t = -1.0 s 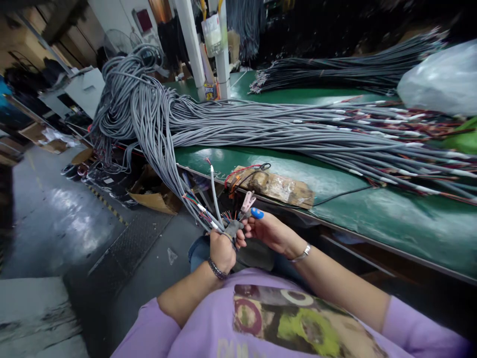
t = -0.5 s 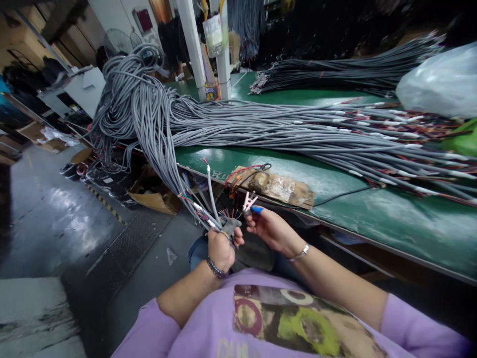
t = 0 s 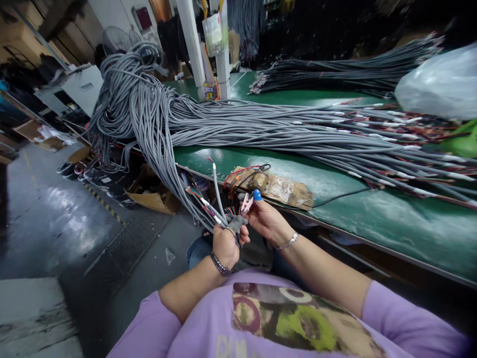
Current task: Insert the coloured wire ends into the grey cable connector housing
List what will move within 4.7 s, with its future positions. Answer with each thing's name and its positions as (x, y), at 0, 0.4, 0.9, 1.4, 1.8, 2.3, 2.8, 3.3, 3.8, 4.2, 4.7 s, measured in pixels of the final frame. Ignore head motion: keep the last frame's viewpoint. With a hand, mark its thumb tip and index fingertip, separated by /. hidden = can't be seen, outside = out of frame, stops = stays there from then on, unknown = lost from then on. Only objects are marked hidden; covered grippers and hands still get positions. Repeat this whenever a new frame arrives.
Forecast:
bunch of grey cables: (198, 207) (196, 208) (196, 206) (198, 206) (198, 207) (193, 208) (193, 224) (187, 218) (187, 214) (193, 210) (197, 213)
single grey cable with coloured wire ends: (216, 185) (214, 186) (211, 185) (214, 184) (214, 184) (210, 189) (238, 211) (268, 203) (235, 233) (234, 239) (239, 232)
left hand: (240, 216)/(242, 223) (238, 219)/(240, 227) (237, 212)/(240, 221) (239, 211)/(241, 219) (239, 214)/(242, 223) (233, 222)/(236, 227) (232, 251)/(239, 256) (194, 247)/(203, 242) (225, 224)/(235, 223) (234, 221)/(243, 221) (246, 231)/(243, 241)
right hand: (254, 190)/(247, 199) (260, 191)/(247, 204) (253, 198)/(247, 203) (252, 196)/(249, 202) (254, 196)/(249, 204) (258, 201)/(253, 208) (235, 231)/(225, 227) (251, 227)/(243, 224) (234, 251)/(232, 257) (235, 256)/(241, 263) (238, 228)/(243, 228)

